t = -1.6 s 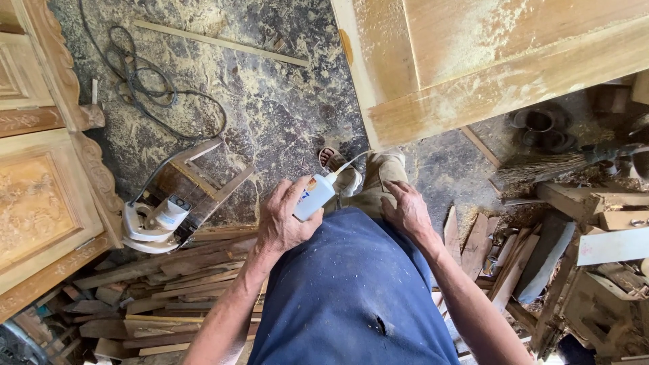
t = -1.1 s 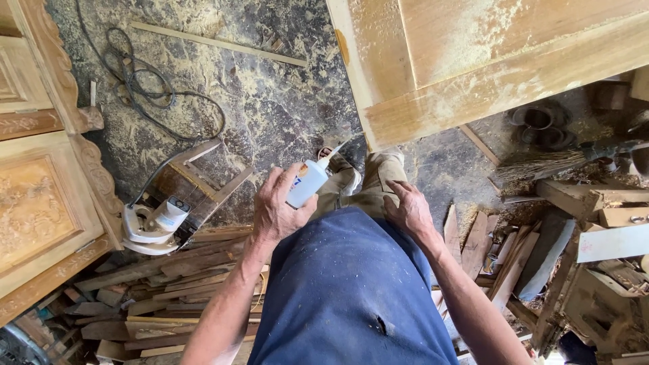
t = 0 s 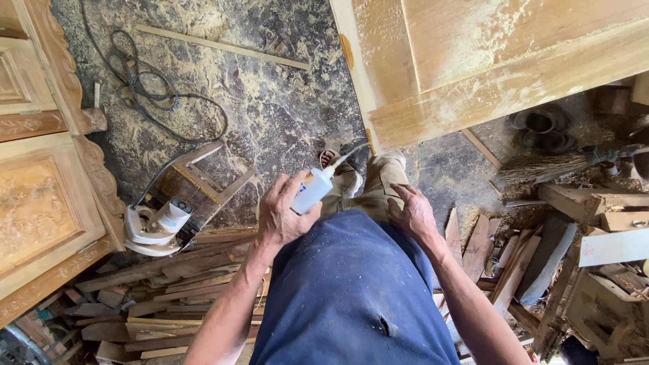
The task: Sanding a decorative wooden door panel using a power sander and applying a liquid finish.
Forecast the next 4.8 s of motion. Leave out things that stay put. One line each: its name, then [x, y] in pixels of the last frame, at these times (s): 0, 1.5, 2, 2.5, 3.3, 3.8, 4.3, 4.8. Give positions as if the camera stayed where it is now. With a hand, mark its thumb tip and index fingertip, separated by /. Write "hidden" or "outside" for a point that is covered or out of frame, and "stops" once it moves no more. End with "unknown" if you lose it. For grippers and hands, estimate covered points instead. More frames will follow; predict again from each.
small white squeeze bottle with nozzle: [311, 191] outside outside outside stops
left hand: [316, 204]/[307, 175] outside outside outside outside outside outside outside

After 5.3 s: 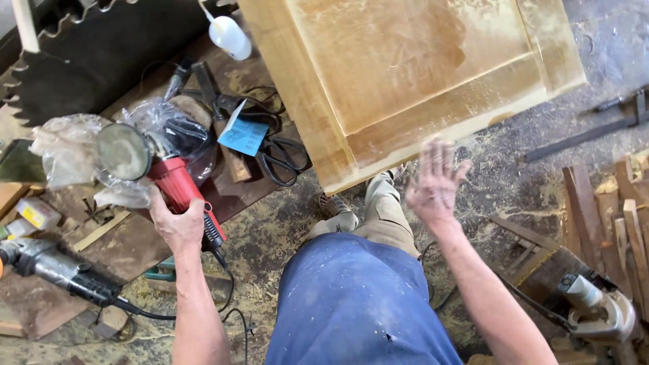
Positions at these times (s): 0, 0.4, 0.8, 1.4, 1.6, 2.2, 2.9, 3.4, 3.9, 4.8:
red power disc sander: [173, 181] [162, 189] [133, 213] [429, 199] [465, 196] [435, 202] [450, 178] [403, 196] [368, 216] [416, 200]
left hand: [195, 197]/[152, 182] [189, 208]/[134, 181] [162, 233]/[80, 198] [362, 254]/[337, 214] [392, 246]/[373, 211] [478, 254]/[476, 239] [492, 231]/[481, 219] [452, 240]/[444, 225] [427, 238]/[417, 221] [327, 189]/[334, 188]
right hand: [413, 179]/[422, 142] [368, 200]/[361, 168] [362, 192]/[368, 157] [405, 211]/[399, 177] [442, 194]/[449, 184] [419, 217]/[430, 209] [427, 192]/[442, 184] [377, 213]/[399, 197] [356, 236]/[374, 209] [388, 219]/[404, 208]

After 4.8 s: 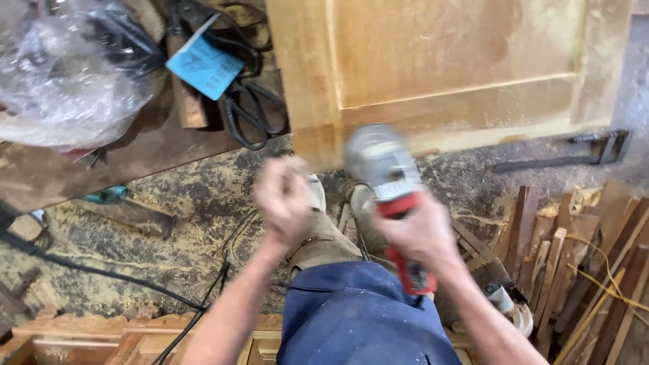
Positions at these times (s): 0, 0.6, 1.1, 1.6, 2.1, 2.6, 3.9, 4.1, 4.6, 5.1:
red power disc sander: [398, 206] [522, 185] [588, 169] [580, 167] [551, 179] [465, 188] [458, 183] [372, 202] [453, 193] [424, 201]
left hand: [302, 169]/[310, 169] [346, 77]/[338, 53] [347, 76]/[341, 56] [347, 74]/[341, 55] [345, 78]/[339, 54] [344, 75]/[339, 52] [324, 70]/[332, 52] [314, 65]/[322, 52] [305, 198]/[318, 202] [392, 298]/[390, 247]
right hand: [362, 219]/[382, 209] [491, 182]/[498, 185] [563, 162]/[572, 159] [551, 165]/[556, 163] [516, 177]/[529, 175] [428, 191]/[445, 194] [431, 191]/[440, 189] [354, 218]/[370, 202] [411, 204]/[423, 206] [396, 213]/[405, 209]

